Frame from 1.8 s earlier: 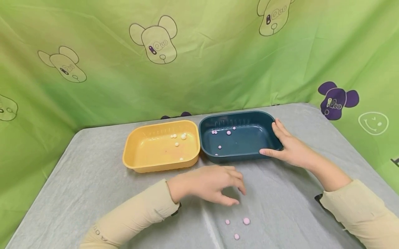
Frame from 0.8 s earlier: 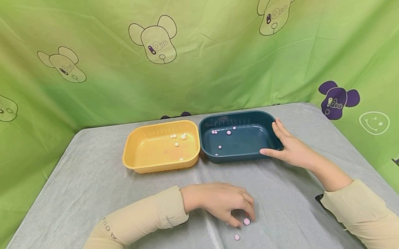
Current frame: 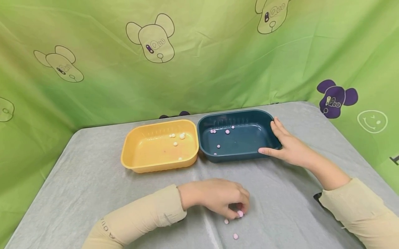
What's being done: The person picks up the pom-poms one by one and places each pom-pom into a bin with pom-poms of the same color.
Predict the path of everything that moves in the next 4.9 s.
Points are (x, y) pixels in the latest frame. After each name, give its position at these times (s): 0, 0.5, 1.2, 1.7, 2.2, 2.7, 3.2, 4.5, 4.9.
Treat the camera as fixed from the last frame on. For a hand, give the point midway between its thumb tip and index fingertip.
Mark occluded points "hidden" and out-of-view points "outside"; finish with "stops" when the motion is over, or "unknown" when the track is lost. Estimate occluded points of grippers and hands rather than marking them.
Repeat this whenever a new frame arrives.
large pink pom-pom: (240, 214) (234, 200) (231, 183) (226, 168) (223, 152) (218, 140) (216, 136) hidden (214, 145)
left hand: (250, 215) (244, 201) (241, 185) (237, 169) (234, 153) (229, 142) (226, 137) (227, 154) (230, 167)

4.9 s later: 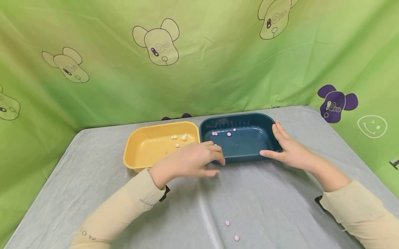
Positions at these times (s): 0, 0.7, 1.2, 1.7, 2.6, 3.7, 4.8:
small pink pom-pom: (227, 223) (227, 223) (227, 223) (228, 223) (227, 221) (223, 189) (216, 146)
left hand: (231, 168) (239, 198) (243, 222) (239, 225) (236, 222) (232, 190) (227, 148)

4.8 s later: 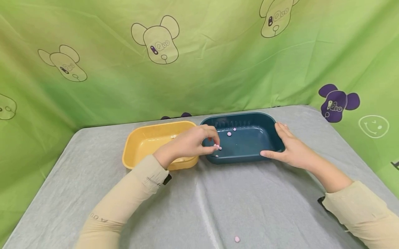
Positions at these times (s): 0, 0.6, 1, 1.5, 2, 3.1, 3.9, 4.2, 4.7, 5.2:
small pink pom-pom: (216, 146) (215, 141) (215, 137) (214, 133) stops
left hand: (227, 148) (226, 146) (227, 152) (228, 162) (229, 172) (249, 226) (247, 243) stops

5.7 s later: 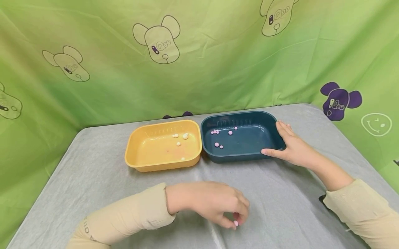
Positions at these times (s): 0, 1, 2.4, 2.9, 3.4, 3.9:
small pink pom-pom: (236, 223) (236, 199) (224, 157) (222, 144) (223, 141) (223, 151)
left hand: (247, 227) (246, 201) (236, 159) (234, 146) (234, 142) unknown

